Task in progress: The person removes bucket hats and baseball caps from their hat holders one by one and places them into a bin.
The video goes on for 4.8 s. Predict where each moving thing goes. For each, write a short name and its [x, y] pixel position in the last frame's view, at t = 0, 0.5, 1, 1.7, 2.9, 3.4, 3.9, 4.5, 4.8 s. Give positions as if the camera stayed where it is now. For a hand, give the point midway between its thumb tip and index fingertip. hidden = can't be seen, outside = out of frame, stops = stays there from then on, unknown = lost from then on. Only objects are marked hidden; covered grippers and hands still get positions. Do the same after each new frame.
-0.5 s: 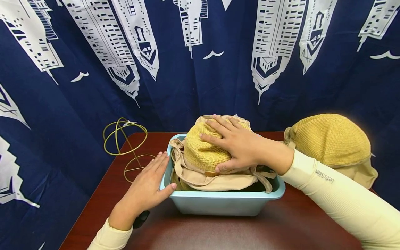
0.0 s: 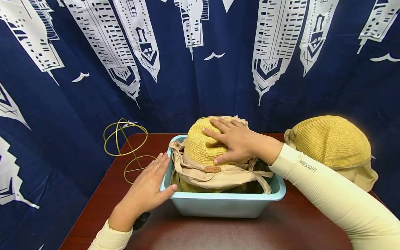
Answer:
yellow knit bucket hat with beige brim and leather tag: [216, 154] [216, 155] [215, 156] [216, 158] [215, 162] [211, 163] [210, 170] stops
right hand: [212, 145] [210, 162] [204, 170] [207, 146] [206, 149] [196, 163] [196, 166] [186, 167] [184, 167]

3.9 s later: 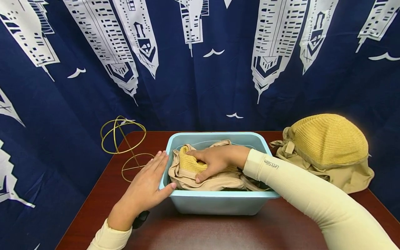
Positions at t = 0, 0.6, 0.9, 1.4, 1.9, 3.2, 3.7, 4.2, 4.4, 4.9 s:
yellow knit bucket hat with beige brim and leather tag: [209, 168] [210, 166] [211, 165] [213, 166] [221, 164] stops
right hand: [195, 165] [186, 165] [183, 165] [188, 167] [226, 129] [316, 125] stops

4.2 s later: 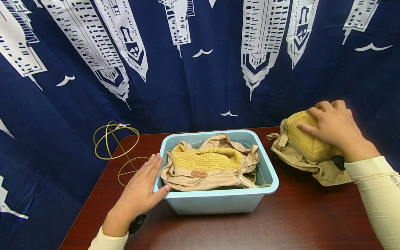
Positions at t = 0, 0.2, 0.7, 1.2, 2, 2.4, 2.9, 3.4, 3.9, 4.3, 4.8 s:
yellow knit bucket hat with khaki brim and bow: [317, 144] [319, 142] [322, 139] [325, 136] [321, 135] [320, 123] [300, 109] [244, 123] [205, 152] [206, 157] [206, 158]
right hand: [307, 119] [307, 118] [307, 118] [313, 113] [301, 115] [309, 101] [301, 87] [250, 102] [207, 130] [197, 147] [199, 161]

